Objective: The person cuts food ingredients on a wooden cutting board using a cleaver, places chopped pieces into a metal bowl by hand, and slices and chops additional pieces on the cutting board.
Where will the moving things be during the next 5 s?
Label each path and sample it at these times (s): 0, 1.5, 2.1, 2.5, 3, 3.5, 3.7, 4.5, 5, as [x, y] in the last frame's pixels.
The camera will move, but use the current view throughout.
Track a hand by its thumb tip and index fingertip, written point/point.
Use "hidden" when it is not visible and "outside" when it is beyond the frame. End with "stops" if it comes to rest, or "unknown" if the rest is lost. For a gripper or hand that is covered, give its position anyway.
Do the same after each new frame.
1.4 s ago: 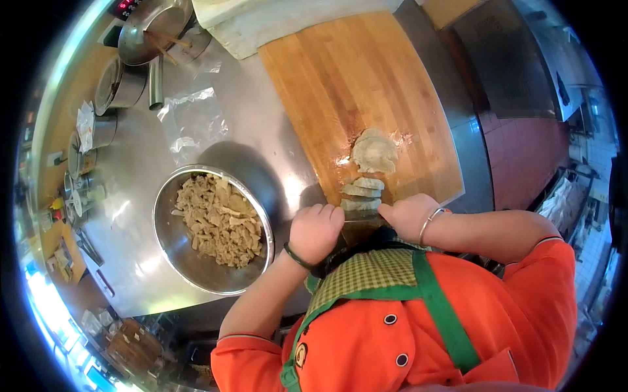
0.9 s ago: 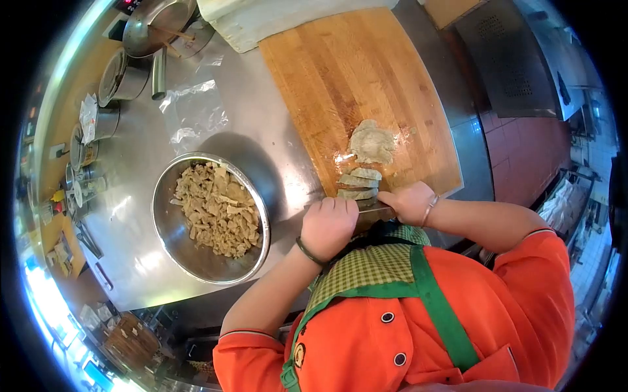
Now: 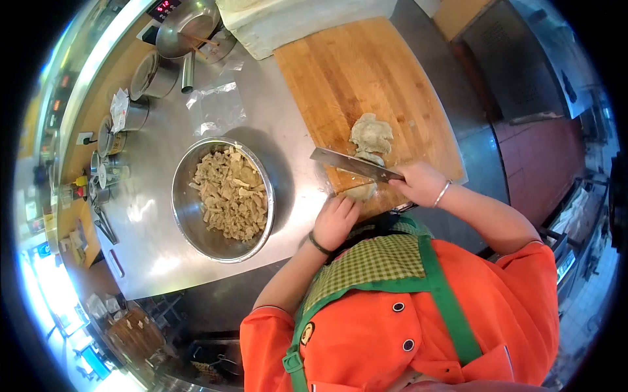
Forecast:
steel cleaver: [355, 165] [360, 201] [381, 187] [388, 190] [374, 167] [360, 201] [362, 206] [357, 196] [362, 202]
round pale slab of food: [372, 133] [372, 133] [372, 133] [372, 133] [377, 125] stops
long thin pale food strip: [360, 163] [360, 163] [360, 163] [360, 163] [345, 138] stops
wide pale food strip: [355, 170] [355, 170] [355, 170] [357, 162] [358, 153] stops
short tapered pale food strip: [369, 158] [369, 158] [369, 158] [369, 158] [364, 141] stops
pale food strip: [359, 192] [359, 187] [359, 187] [359, 187] [352, 162] stops
left hand: [353, 215]/[358, 203] [338, 200]/[338, 197] [324, 163]/[325, 159] [338, 175]/[343, 165] [354, 206]/[357, 195] [351, 221]/[357, 207] [347, 216]/[350, 196] [335, 198]/[334, 194] [338, 206]/[337, 204]
right hand: [391, 184]/[391, 180] [393, 207]/[390, 203] [419, 202]/[414, 194] [424, 210]/[425, 207] [409, 185]/[407, 182] [405, 216]/[403, 212] [405, 222]/[402, 214] [394, 207]/[393, 205] [395, 207]/[395, 206]

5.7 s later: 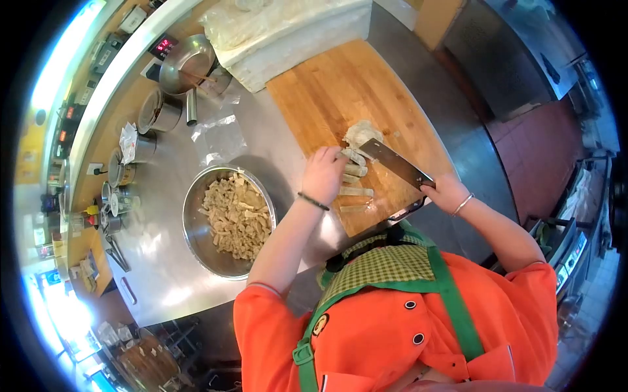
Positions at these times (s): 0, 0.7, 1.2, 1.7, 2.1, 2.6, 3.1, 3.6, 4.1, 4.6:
steel cleaver: [395, 164] [400, 173] [376, 178] [379, 171] [380, 169] [358, 185] [340, 186] [339, 186] [343, 191] [346, 201]
wide pale food strip: [354, 171] hidden hidden [337, 165] [331, 164] stops
pale food strip: [349, 179] [365, 182] [362, 186] [355, 177] [362, 178] [363, 178] [368, 183] [369, 183] [370, 185] hidden
left hand: [338, 166]/[346, 158] [365, 201]/[371, 172] [370, 198]/[352, 171] [358, 190]/[345, 175] [372, 189]/[353, 176] [375, 188]/[366, 180] [374, 190]/[367, 184] [376, 193]/[368, 186] stops
right hand: [424, 189]/[428, 189] [425, 201]/[431, 203] [404, 198]/[408, 197] [408, 193]/[410, 191] [414, 180]/[415, 178] [401, 175]/[397, 172] [379, 173]/[375, 171] [380, 176]/[373, 174] [380, 176]/[377, 174] [383, 182]/[380, 180]

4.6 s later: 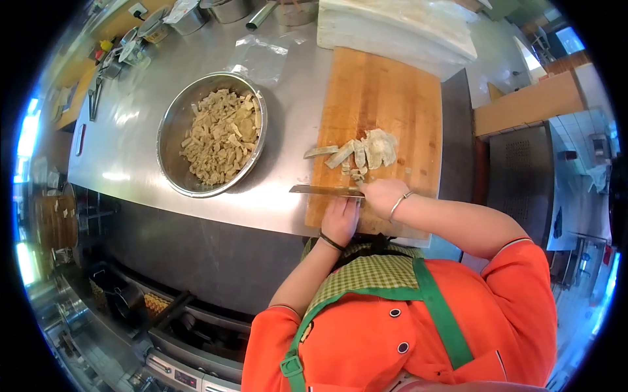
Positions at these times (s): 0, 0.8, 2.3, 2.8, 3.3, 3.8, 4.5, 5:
steel cleaver: [328, 191] [340, 197] [321, 189] [341, 199] [337, 196] [337, 191] [341, 197] [340, 201]
left hand: [357, 207]/[355, 197] [355, 208]/[354, 199] [355, 212]/[355, 203] [356, 209]/[355, 204] [330, 203]/[328, 192] [330, 196]/[325, 196] [332, 205]/[328, 202] [330, 209]/[330, 207]
right hand: [372, 199]/[370, 196] [386, 205]/[384, 202] [357, 195]/[355, 190] [387, 207]/[384, 201] [372, 204]/[368, 198] [371, 198]/[367, 191] [374, 205]/[372, 202] [368, 205]/[366, 201]

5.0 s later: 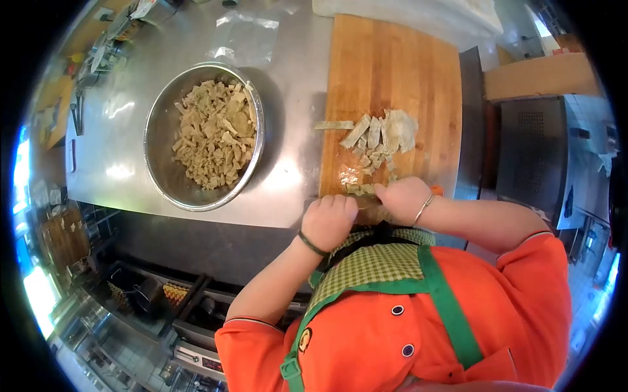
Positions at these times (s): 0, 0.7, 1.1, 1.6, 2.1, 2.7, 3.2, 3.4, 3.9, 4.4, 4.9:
steel cleaver: [355, 199] [379, 167] [389, 169] [379, 186] [382, 178] [384, 175] [358, 183] [331, 175] [383, 183] [364, 180] [359, 172]
left hand: [345, 211]/[345, 209] [360, 199]/[362, 193] [369, 195]/[372, 190] [361, 198]/[362, 191] [341, 185]/[341, 181] [351, 190]/[353, 184] [351, 192]/[352, 186] [350, 193]/[349, 189] [364, 188]/[364, 186] stops
right hand: [385, 202]/[383, 196] [415, 192]/[410, 184] [423, 194]/[423, 191] [417, 205]/[416, 201] [419, 198]/[420, 195] [418, 201]/[421, 198] [401, 198]/[394, 192] [376, 191]/[371, 184] [418, 206]/[419, 203] [409, 196]/[406, 195] [402, 198]/[398, 191]

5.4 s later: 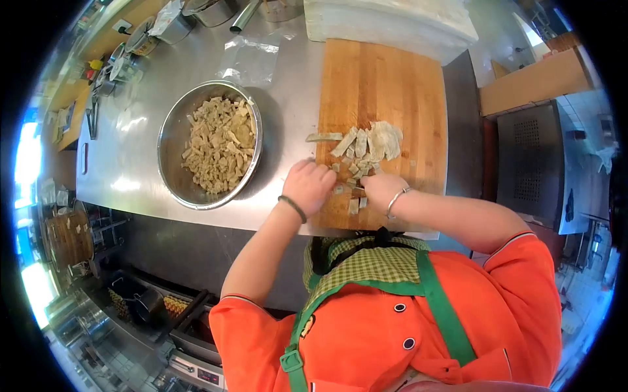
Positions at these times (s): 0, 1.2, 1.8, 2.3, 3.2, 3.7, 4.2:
steel cleaver: [334, 182] [382, 149] [391, 193] [358, 219] [359, 213] [401, 195] [394, 175]
left hand: [330, 183]/[328, 179] [366, 202]/[365, 193] [383, 222]/[385, 215] [382, 223]/[382, 218] [383, 224]/[383, 216] [345, 200]/[349, 191] [363, 205]/[365, 198]
right hand: [373, 193]/[369, 189] [411, 178]/[408, 170] [430, 206]/[419, 194] [398, 221]/[383, 214] [407, 219]/[391, 209] [435, 207]/[429, 192] [426, 186]/[420, 173]

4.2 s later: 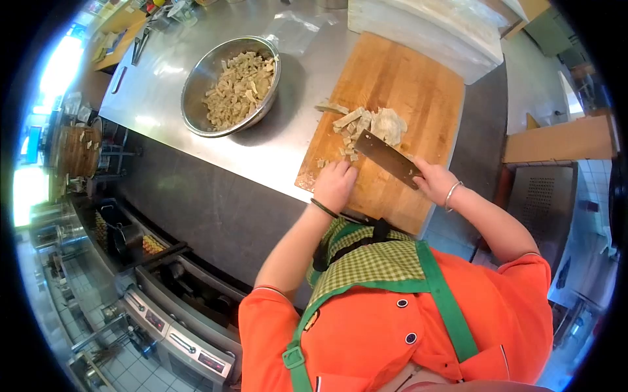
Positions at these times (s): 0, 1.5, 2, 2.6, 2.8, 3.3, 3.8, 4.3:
steel cleaver: [388, 159] [321, 174] [326, 182] [322, 180] [338, 159] [341, 155] [386, 195] [371, 198]
left hand: [349, 179]/[353, 173] [357, 199]/[357, 192] [354, 202]/[357, 194] [356, 200]/[358, 191] [355, 199]/[357, 190] [355, 190]/[360, 180] [351, 117]/[353, 112] [366, 118]/[362, 107]
right hand: [417, 179]/[414, 164] [360, 194]/[347, 180] [368, 200]/[356, 187] [360, 199]/[349, 184] [372, 185]/[365, 168] [371, 182]/[367, 164] [417, 216]/[414, 200] [402, 215]/[396, 202]

